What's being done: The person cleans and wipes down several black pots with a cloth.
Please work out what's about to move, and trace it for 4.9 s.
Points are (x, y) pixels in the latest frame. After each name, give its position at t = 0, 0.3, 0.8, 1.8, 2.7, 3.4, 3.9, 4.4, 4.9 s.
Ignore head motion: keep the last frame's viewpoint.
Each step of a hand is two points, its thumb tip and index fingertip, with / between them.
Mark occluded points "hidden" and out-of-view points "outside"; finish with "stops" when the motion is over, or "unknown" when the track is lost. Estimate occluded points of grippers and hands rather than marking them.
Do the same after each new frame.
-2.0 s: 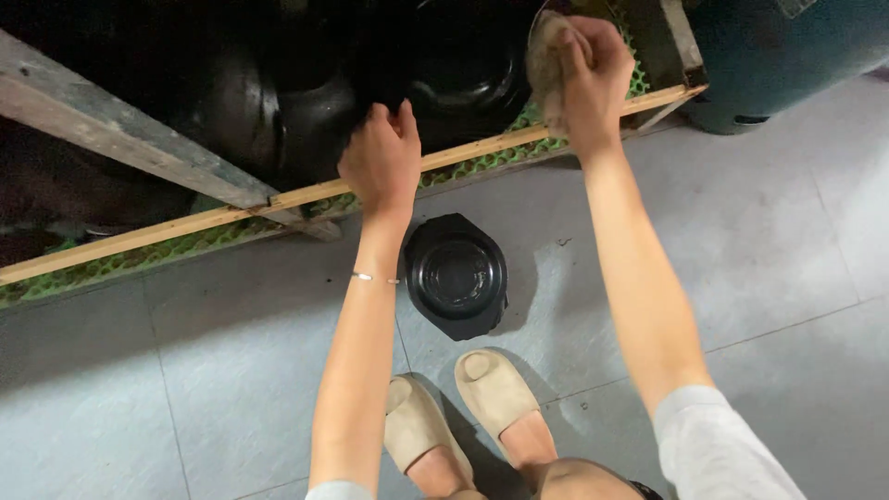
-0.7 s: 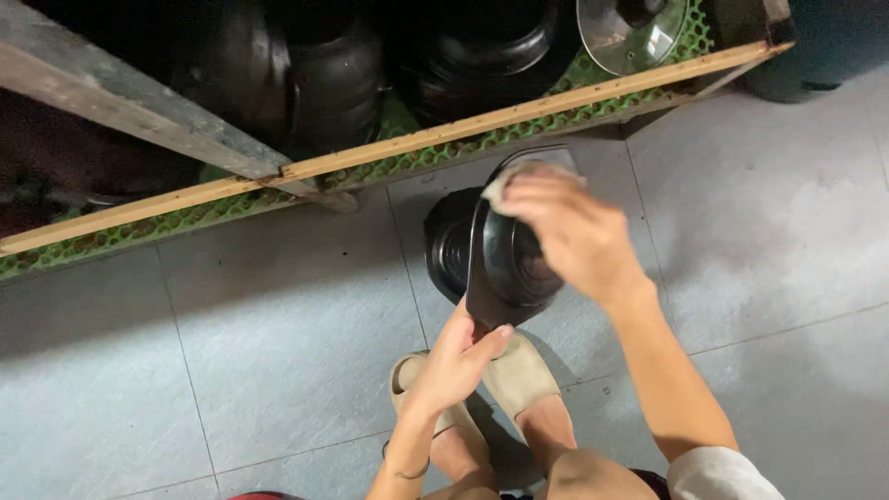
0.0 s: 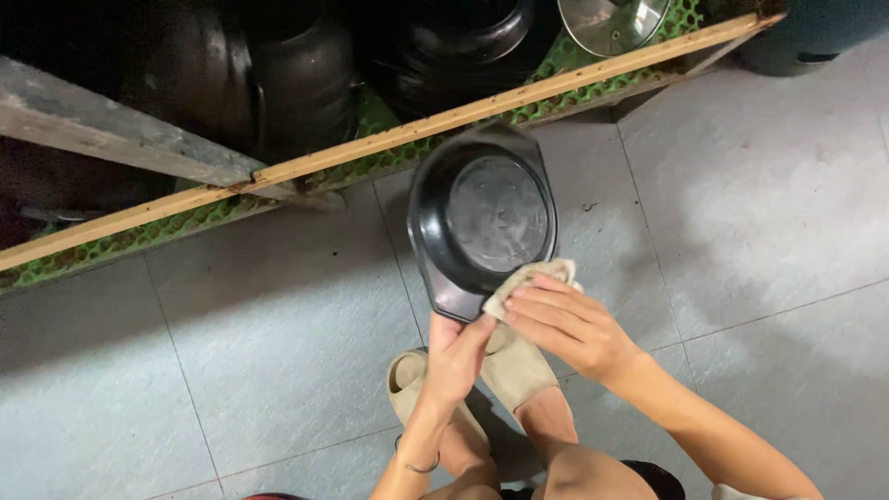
beige cleaning cloth: (528, 282) (583, 230) (545, 196) (545, 258) (612, 282) (508, 229) (525, 263) (547, 203) (510, 283)
shallow black two-handled pot: (483, 222) (494, 226) (513, 278) (484, 258) (529, 242) (531, 257) (505, 263) (505, 264) (460, 238)
left hand: (486, 318)/(482, 288) (453, 309)/(465, 295) (490, 330)/(484, 297) (446, 317)/(448, 295) (460, 307)/(465, 269) (481, 311)/(477, 276) (455, 303)/(443, 264) (458, 310)/(458, 279) (416, 307)/(409, 277)
right hand: (530, 332)/(512, 313) (593, 242)/(587, 234) (559, 214)/(551, 202) (579, 283)/(557, 258) (613, 238)/(618, 207) (521, 248)/(505, 239) (536, 282)/(525, 263) (549, 218)/(541, 209) (511, 307)/(498, 293)

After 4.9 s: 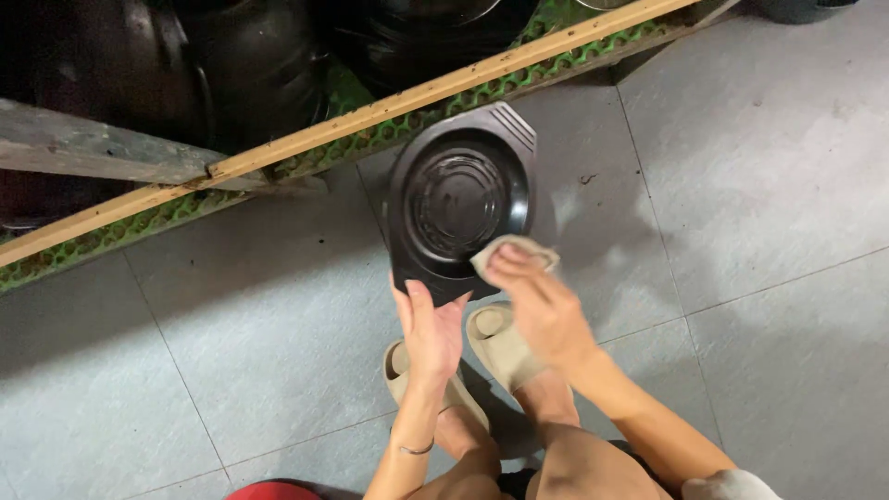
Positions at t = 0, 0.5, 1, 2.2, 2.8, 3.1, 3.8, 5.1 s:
beige cleaning cloth: (511, 254) (548, 234) (576, 241) outside (561, 6) (553, 10) (529, 64) (376, 191)
shallow black two-handled pot: (460, 204) (481, 215) (461, 226) (468, 239) stops
cracked shallow black two-handled pot: hidden hidden hidden hidden outside outside (382, 184) (408, 232)
left hand: (411, 282)/(404, 249) (415, 279)/(414, 247) (413, 194)/(414, 173) outside outside outside (294, 214)/(339, 165) (337, 231)/(375, 201)
right hand: (513, 280)/(499, 265) (551, 263)/(534, 245) (588, 219)/(586, 203) outside outside outside (600, 0)/outside (386, 249)/(331, 251)

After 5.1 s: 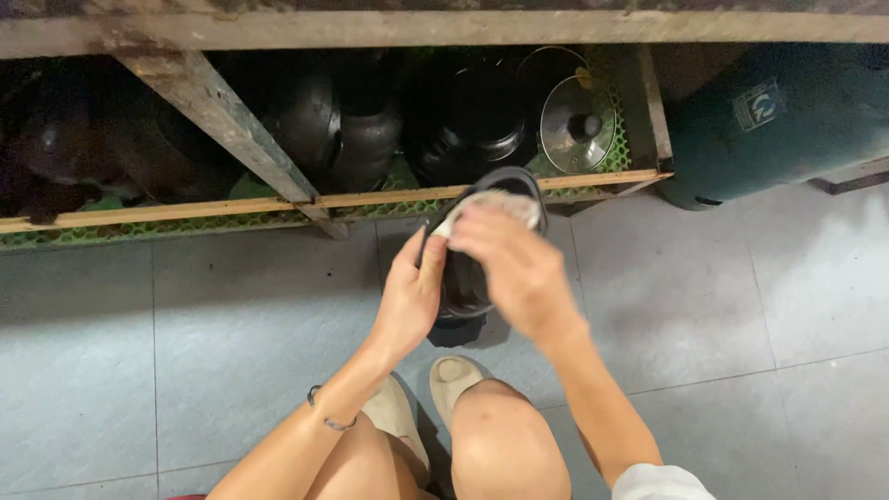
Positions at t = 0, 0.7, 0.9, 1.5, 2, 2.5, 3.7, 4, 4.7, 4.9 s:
beige cleaning cloth: (497, 210) (542, 209) (557, 211) (561, 275) (573, 294) (567, 302) (569, 316) (567, 319) (496, 226) (551, 246)
cracked shallow black two-handled pot: (479, 250) (460, 215) (461, 205) (509, 229) (526, 220) (514, 247) (513, 262) (513, 264) (499, 226) (498, 240)
left hand: (442, 236)/(455, 230) (374, 211)/(420, 203) (357, 213)/(405, 195) (458, 300)/(491, 271) (411, 236)/(442, 208) (461, 254)/(454, 213) (458, 268)/(454, 225) (463, 269)/(460, 226) (465, 279)/(456, 204) (470, 286)/(460, 208)
right hand: (486, 246)/(461, 236) (568, 186)/(566, 172) (576, 215)/(574, 202) (599, 248)/(588, 234) (588, 241)/(599, 224) (579, 245)/(584, 247) (582, 256)/(586, 249) (586, 257)/(582, 259) (508, 255)/(493, 245) (580, 233)/(568, 219)

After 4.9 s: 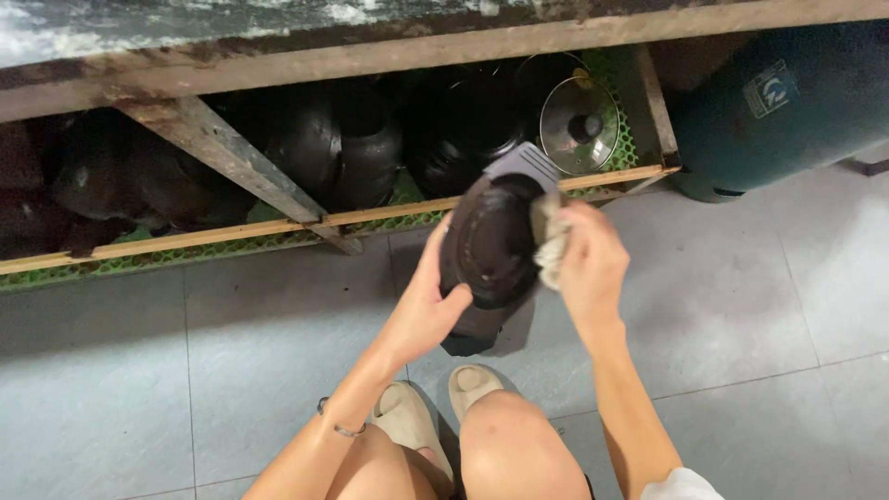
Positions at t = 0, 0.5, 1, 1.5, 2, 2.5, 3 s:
beige cleaning cloth: (550, 243) (518, 260) (495, 290) (487, 320) (555, 352) (580, 252) (531, 186)
cracked shallow black two-handled pot: (496, 240) (540, 275) (515, 229) (481, 290) (451, 291) (492, 300) (477, 296)
left hand: (468, 288)/(453, 212) (504, 311)/(506, 233) (487, 269)/(476, 208) (461, 295)/(457, 268) (467, 252)/(474, 254) (518, 273)/(540, 262) (441, 104)/(429, 83)
right hand: (579, 227)/(565, 214) (538, 237)/(526, 231) (516, 271)/(514, 267) (502, 315)/(496, 311) (571, 337)/(566, 334) (611, 237)/(611, 234) (546, 154)/(545, 155)

